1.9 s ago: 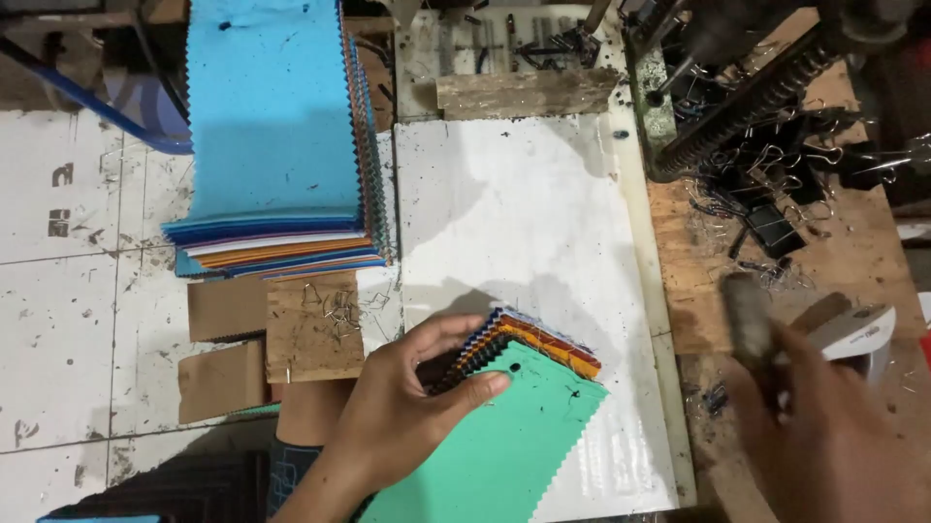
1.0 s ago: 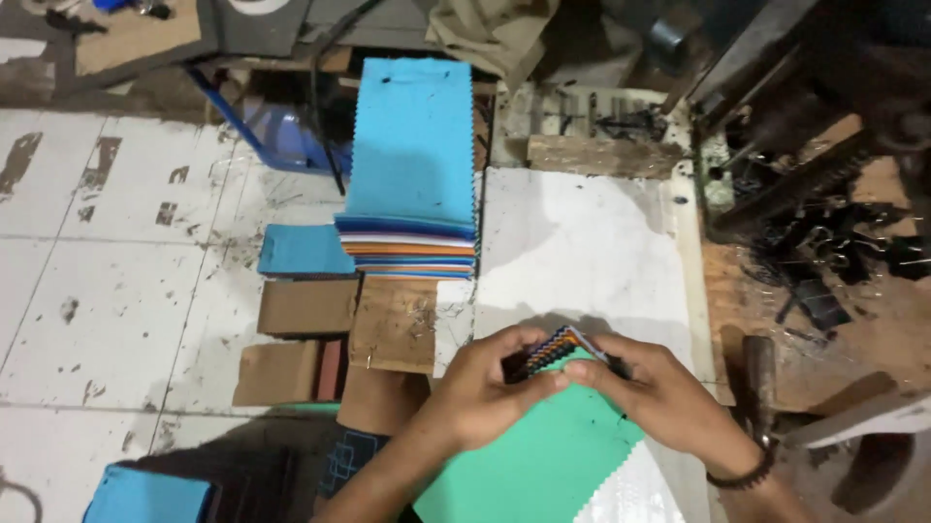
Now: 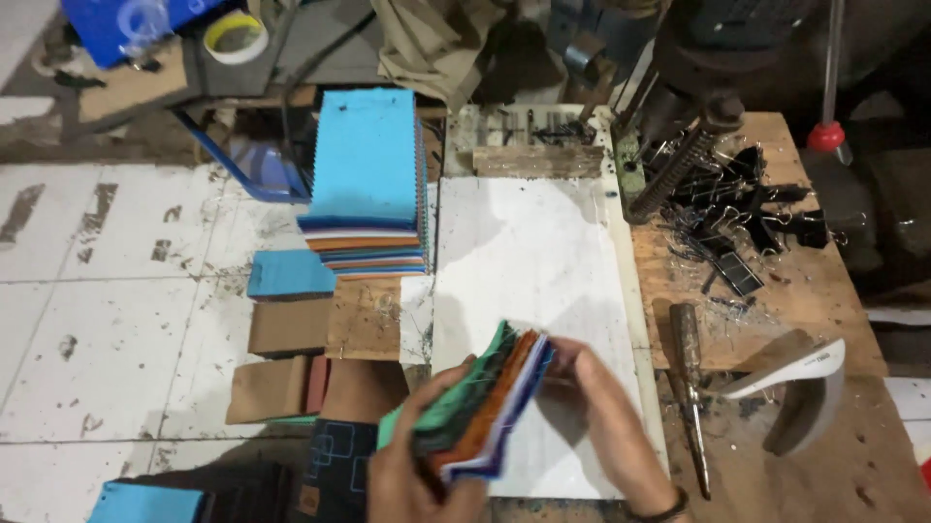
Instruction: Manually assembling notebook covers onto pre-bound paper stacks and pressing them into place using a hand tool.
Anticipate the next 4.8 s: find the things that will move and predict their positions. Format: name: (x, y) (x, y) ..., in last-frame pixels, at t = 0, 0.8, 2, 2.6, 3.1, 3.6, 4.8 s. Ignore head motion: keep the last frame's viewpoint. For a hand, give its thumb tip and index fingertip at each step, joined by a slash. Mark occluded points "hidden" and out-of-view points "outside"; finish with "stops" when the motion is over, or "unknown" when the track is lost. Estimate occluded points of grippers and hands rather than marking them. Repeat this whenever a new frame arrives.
punched swatch booklet, blue front and green back: (465, 407) (518, 390) (509, 366) (505, 371) (507, 373) (509, 377) (342, 143)
black binder clip: hidden hidden (536, 488) (672, 444) (667, 424) (667, 424) hidden
left hand: (479, 450)/(472, 370) (437, 309)/(418, 273) (549, 402)/(539, 336) (477, 414)/(441, 360) (471, 385)/(482, 374) (483, 385)/(470, 365) (306, 154)/(288, 144)
right hand: (582, 361)/(531, 350) (537, 371)/(580, 366) (536, 485)/(524, 512) (675, 454)/(696, 456) (535, 366)/(560, 378) (534, 383)/(570, 353) (354, 153)/(396, 146)

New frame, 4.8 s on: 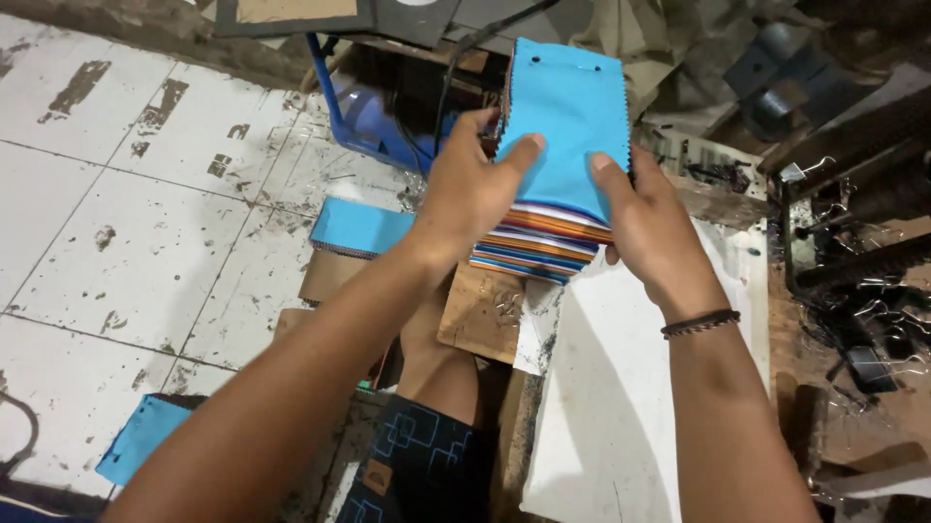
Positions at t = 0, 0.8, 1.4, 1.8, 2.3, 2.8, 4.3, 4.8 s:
punched swatch booklet, blue front and green back: (561, 134) (560, 121) (540, 128) (541, 145) (432, 306) outside outside outside
tall stack of blue-covered swatch booklets: (538, 240) (552, 185) (532, 184) (518, 182) (403, 331) outside outside outside
left hand: (536, 137)/(486, 114) (477, 115)/(490, 173) (470, 108)/(524, 149) (401, 132)/(433, 168) (136, 443)/(211, 373) outside outside (193, 375)/(202, 360)
right hand: (589, 151)/(603, 150) (638, 166)/(562, 184) (598, 283)/(567, 293) (533, 318)/(512, 324) (440, 363)/(427, 365) outside/(156, 520) (205, 478)/(231, 404) (291, 435)/(300, 393)

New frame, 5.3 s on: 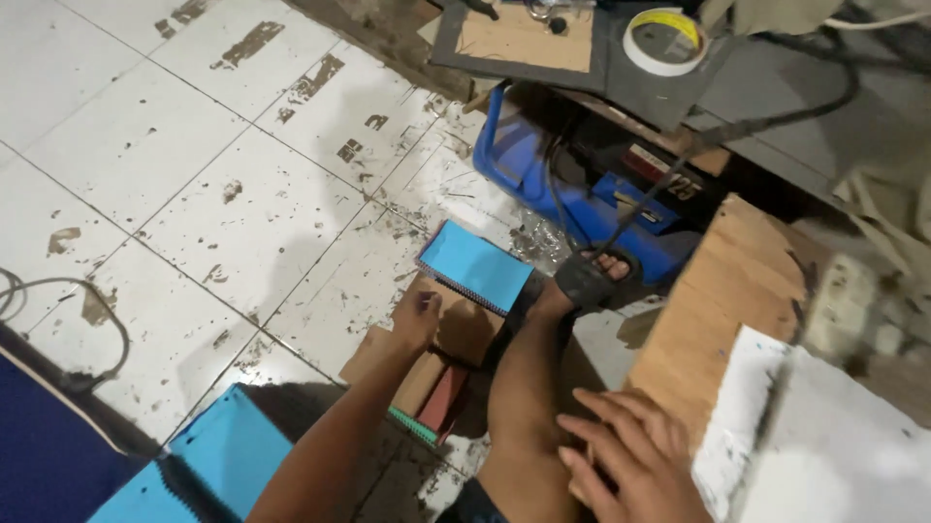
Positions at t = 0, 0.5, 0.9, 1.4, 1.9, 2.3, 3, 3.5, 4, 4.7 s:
blue-topped swatch bundle: (474, 264) (474, 264) (479, 265) (491, 264) (502, 261) outside outside outside outside outside
left hand: (437, 293)/(433, 293) (441, 253)/(421, 241) (450, 262)/(438, 254) (497, 269)/(475, 255) (503, 306)/(491, 313) outside outside outside outside outside
right hand: (568, 448)/(561, 416) (460, 244)/(460, 234) (473, 247)/(463, 229) (490, 253)/(486, 250) (511, 223)/(514, 220) (817, 460)/(770, 434) outside outside outside outside

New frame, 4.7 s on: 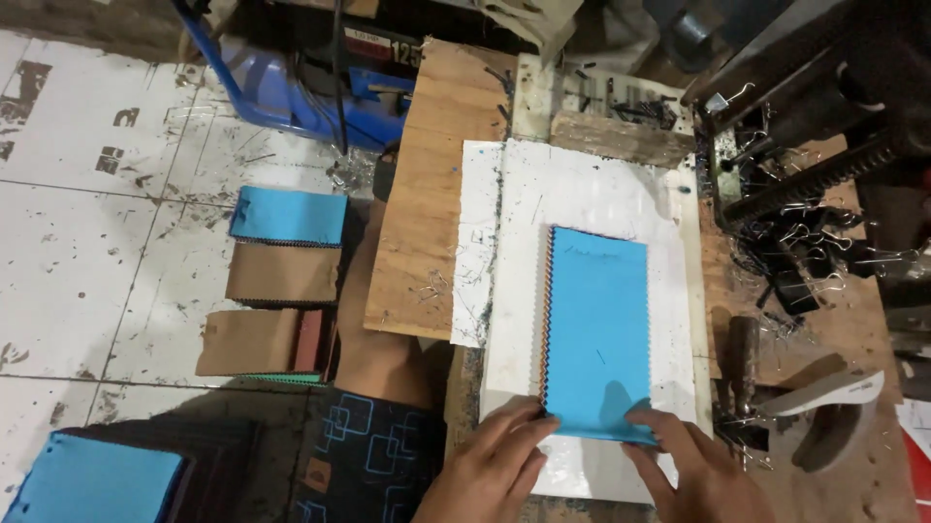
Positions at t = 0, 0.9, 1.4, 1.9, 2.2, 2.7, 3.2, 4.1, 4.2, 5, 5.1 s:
grey and white stapler: (829, 410) (829, 410) (852, 404) (795, 347) (627, 301) (586, 300) (576, 300) (566, 293) (570, 297) (723, 375) (851, 432)
blue-topped swatch bundle: (598, 334) (585, 343) (541, 337) (512, 333) (549, 335) (593, 319) (598, 301) (618, 307) (621, 316) (618, 346) (618, 340)
left hand: (543, 458)/(556, 421) (534, 476)/(544, 440) unknown
right hand: (631, 453)/(634, 417) (676, 454)/(677, 417) (839, 427)/(878, 412) (794, 359)/(783, 313) (623, 324)/(618, 276) (586, 324)/(581, 278) (585, 331)/(573, 285) (579, 339)/(566, 285) (576, 343)/(567, 290) (711, 390)/(688, 326) (835, 413)/(830, 364)

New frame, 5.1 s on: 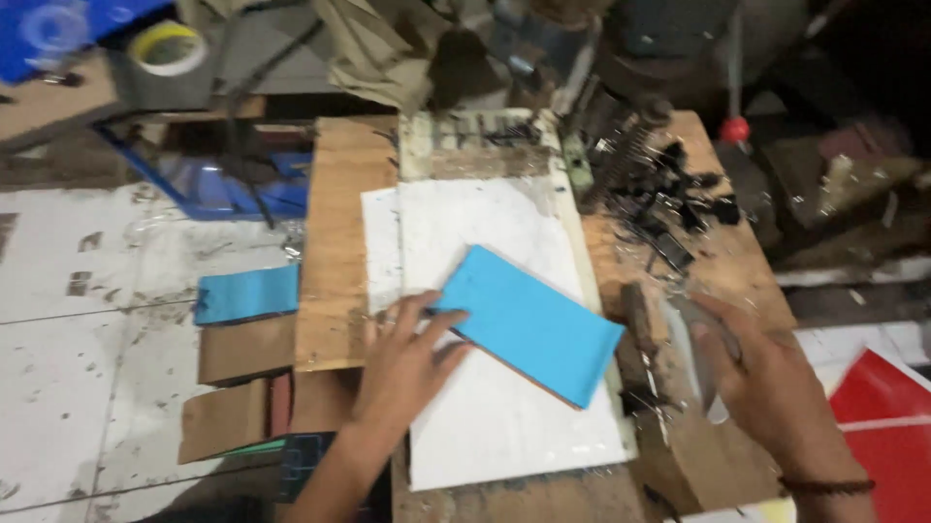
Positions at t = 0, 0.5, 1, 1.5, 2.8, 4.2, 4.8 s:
grey and white stapler: (701, 349) (705, 391) stops
blue-topped swatch bundle: (529, 325) (502, 300) (513, 304) (489, 306) stops
tan-topped swatch bundle: (247, 349) (247, 349) (247, 349) (247, 349) (236, 348) (200, 347) (236, 391)
left hand: (469, 343)/(463, 315) (478, 335)/(480, 297) (491, 404)/(492, 383) (399, 425)/(402, 399) (210, 379)/(206, 376) (212, 332)/(233, 330) (232, 440)/(243, 421)
right hand: (699, 338)/(694, 300) (671, 363)/(679, 324) (557, 388)/(553, 373) (519, 386)/(517, 358) (284, 350)/(294, 348) (236, 331)/(252, 326) (277, 307)/(291, 304)

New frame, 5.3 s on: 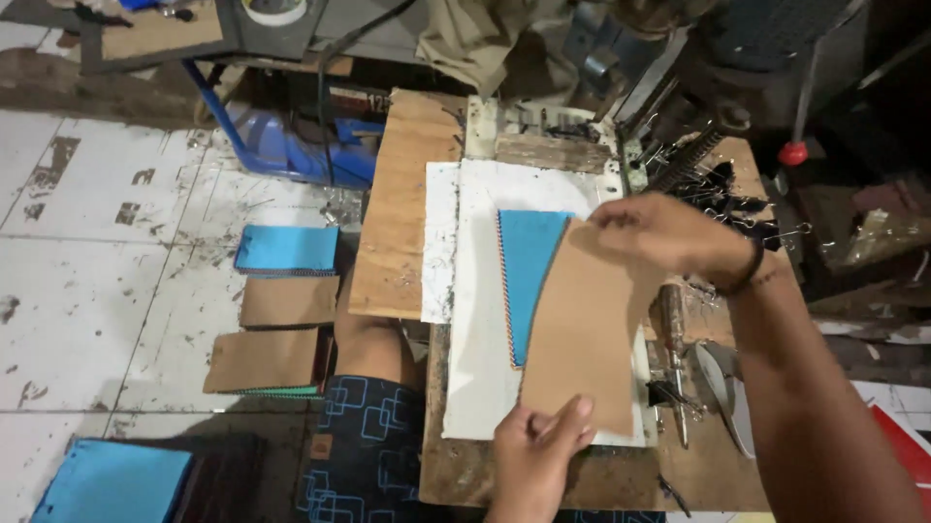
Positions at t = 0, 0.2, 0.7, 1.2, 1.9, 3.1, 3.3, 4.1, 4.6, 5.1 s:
tan-topped swatch bundle: (589, 327) (580, 284) (548, 286) (548, 294) (539, 293) (544, 290) (539, 293) (512, 305) (490, 310) (494, 307)
left hand: (583, 408)/(553, 440) (601, 362)/(590, 376) (585, 355)/(567, 397) (585, 361)/(568, 400) (583, 363)/(564, 402) (583, 361)/(563, 392) (575, 363)/(554, 405) (524, 376)/(528, 379) (522, 397)/(523, 403) (474, 409)/(473, 369)
right hand: (596, 238)/(585, 239) (573, 203)/(570, 218) (534, 210)/(544, 226) (538, 216)/(544, 231) (525, 224)/(522, 215) (548, 220)/(538, 211) (538, 222)/(533, 209) (513, 234)/(507, 228) (483, 239)/(474, 238) (554, 389)/(551, 369)

